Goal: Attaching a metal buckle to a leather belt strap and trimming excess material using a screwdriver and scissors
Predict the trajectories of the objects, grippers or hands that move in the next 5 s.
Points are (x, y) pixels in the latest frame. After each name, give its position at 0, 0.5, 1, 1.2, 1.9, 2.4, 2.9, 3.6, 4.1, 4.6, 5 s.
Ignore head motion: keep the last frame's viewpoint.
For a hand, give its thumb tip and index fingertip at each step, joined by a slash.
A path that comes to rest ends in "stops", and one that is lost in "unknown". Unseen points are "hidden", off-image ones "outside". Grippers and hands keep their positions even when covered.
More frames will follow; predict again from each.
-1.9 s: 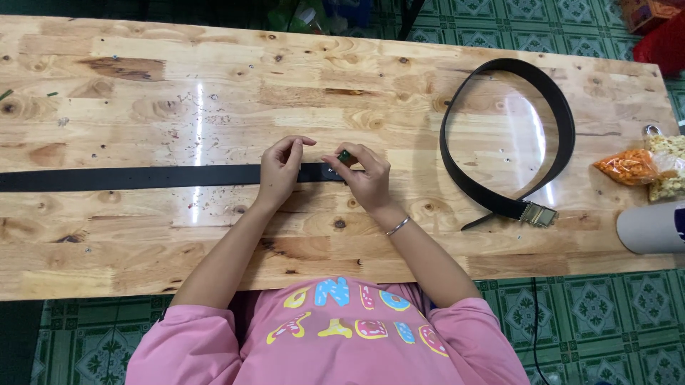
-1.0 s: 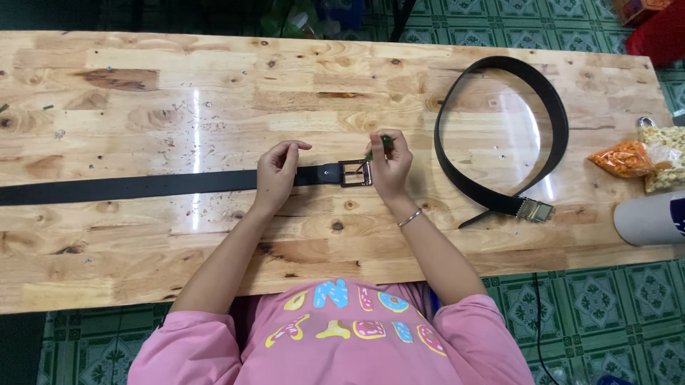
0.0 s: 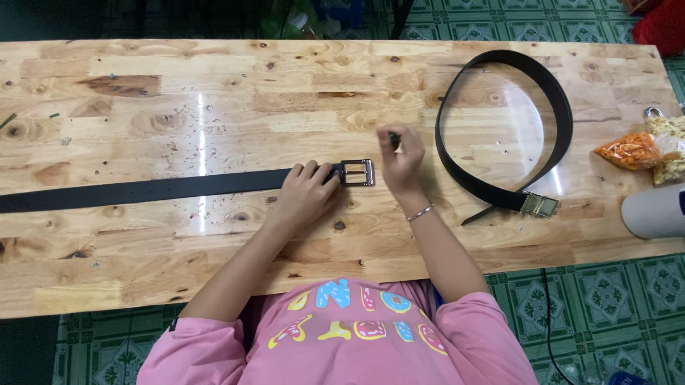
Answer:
green-handled screwdriver: (393, 140) (367, 147) (366, 156) (369, 154) (369, 144) (361, 113) (350, 116) (352, 118) (370, 114) (384, 119) (380, 125)
left hand: (337, 189)/(336, 177) (337, 186)/(336, 178) (334, 183)/(336, 175) (331, 178)/(337, 169) (332, 174)/(336, 167) (334, 174)/(337, 166) (334, 175)/(336, 166) (332, 177)/(336, 167) (331, 181)/(337, 167) (330, 183)/(338, 167) (329, 179)/(323, 152)
right hand: (377, 129)/(378, 133) (347, 164)/(348, 144) (350, 187)/(351, 158) (351, 181)/(350, 153) (373, 128)/(363, 122) (375, 125)/(370, 120) (361, 137)/(362, 123) (367, 131)/(361, 124) (391, 117)/(385, 115) (394, 113)/(395, 114) (396, 113)/(387, 117)

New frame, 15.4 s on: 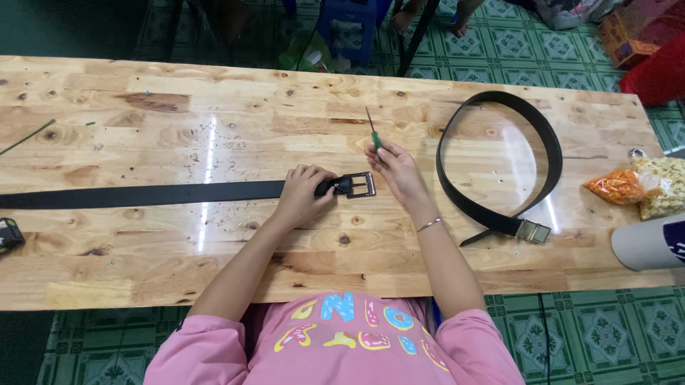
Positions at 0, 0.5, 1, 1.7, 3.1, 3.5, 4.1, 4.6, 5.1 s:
green-handled screwdriver: (375, 136) hidden hidden (375, 154) (376, 153) (354, 165) (420, 152) (408, 148) (370, 154)

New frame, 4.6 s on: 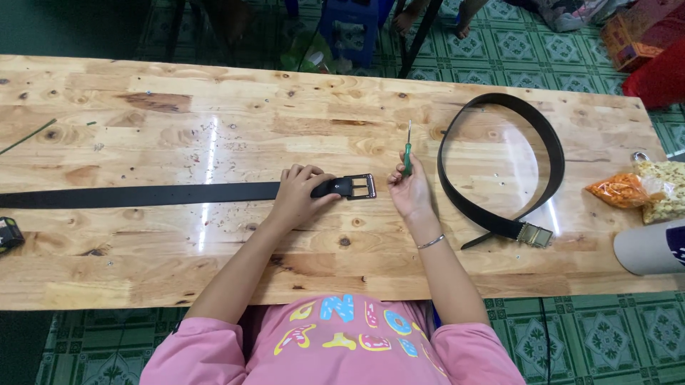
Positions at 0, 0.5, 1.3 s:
green-handled screwdriver: (408, 150) (370, 156) (360, 176)
right hand: (410, 154)/(400, 153) (378, 164)/(374, 159) (367, 169)/(361, 169)

